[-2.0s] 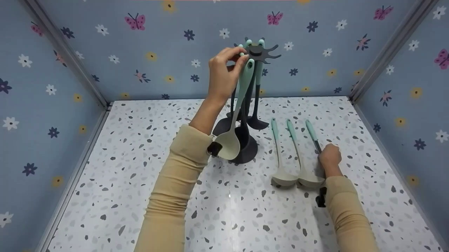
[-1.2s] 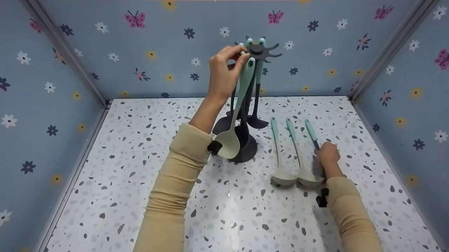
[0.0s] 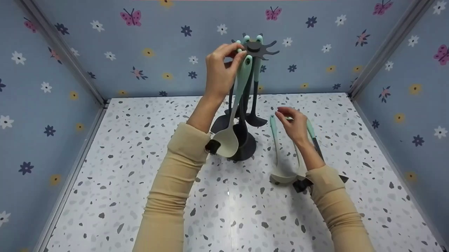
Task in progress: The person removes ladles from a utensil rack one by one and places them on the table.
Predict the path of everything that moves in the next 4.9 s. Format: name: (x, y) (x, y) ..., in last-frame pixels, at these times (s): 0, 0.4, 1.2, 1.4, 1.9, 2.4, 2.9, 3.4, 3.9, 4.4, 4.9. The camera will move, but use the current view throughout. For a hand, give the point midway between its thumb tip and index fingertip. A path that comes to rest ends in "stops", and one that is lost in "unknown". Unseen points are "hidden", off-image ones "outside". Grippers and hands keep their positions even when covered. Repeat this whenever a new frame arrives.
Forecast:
black ladle with mint handle: (255, 86) (255, 86) (255, 86) (256, 86) (256, 87) (260, 84) (275, 79) (302, 83) (328, 94) (341, 108) (347, 124)
right hand: (272, 108) (260, 101) (248, 98) (248, 98) (249, 98) (254, 95) (267, 90) (294, 91) (321, 102) (336, 114) (342, 130)

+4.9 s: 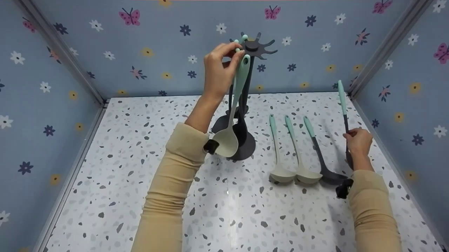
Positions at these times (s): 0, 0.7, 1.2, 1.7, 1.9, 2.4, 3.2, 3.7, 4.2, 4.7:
black ladle with mint handle: (346, 123) (345, 137) (340, 143) (337, 146) stops
right hand: (341, 129) (341, 143) (338, 150) (338, 151) (339, 151) (336, 147) (315, 118) (304, 100) (294, 74) (277, 55)

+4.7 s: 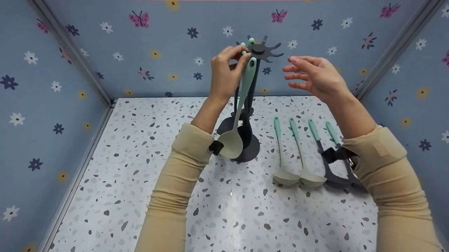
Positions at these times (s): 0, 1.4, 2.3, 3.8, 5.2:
left hand: (246, 50) (246, 50) (245, 48) (234, 114) (234, 122)
right hand: (283, 58) (261, 49) stops

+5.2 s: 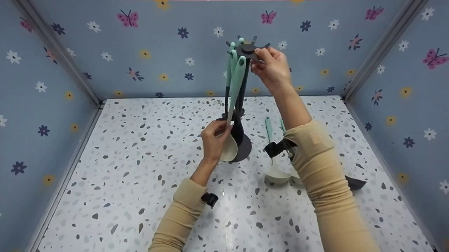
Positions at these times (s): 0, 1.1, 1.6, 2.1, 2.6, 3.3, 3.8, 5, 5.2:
beige ladle with mint handle: (232, 110) (204, 123) (200, 136) (202, 146) stops
left hand: (225, 122) (203, 135) (197, 144) (197, 150) (197, 155) (197, 155) (198, 149) (229, 117) (232, 112)

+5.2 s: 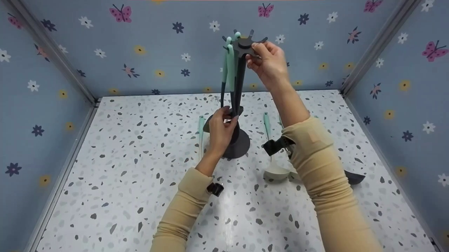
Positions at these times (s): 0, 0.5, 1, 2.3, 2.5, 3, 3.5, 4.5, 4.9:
black spoon with mint handle: (232, 97) (233, 96) (233, 97) (218, 97) (210, 98) (191, 110) (180, 126) (180, 145) (180, 147)
left hand: (229, 109) (231, 104) (231, 108) (218, 108) (210, 109) (190, 118) (177, 132) (174, 149) (174, 150)

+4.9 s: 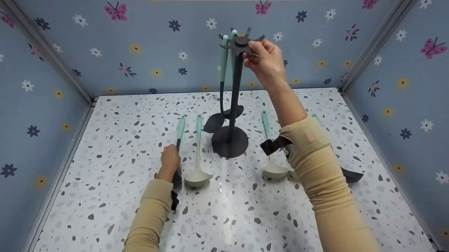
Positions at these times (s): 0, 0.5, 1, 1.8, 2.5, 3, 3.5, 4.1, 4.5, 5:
black spoon with mint handle: (222, 86) (222, 86) (222, 86) (222, 86) (222, 86) (222, 86) (222, 86) (221, 87) (219, 87) (213, 82)
left hand: (171, 150) (175, 151) (176, 152) (180, 137) (205, 112) (214, 97) (218, 97) (218, 99) (216, 99) (211, 95)

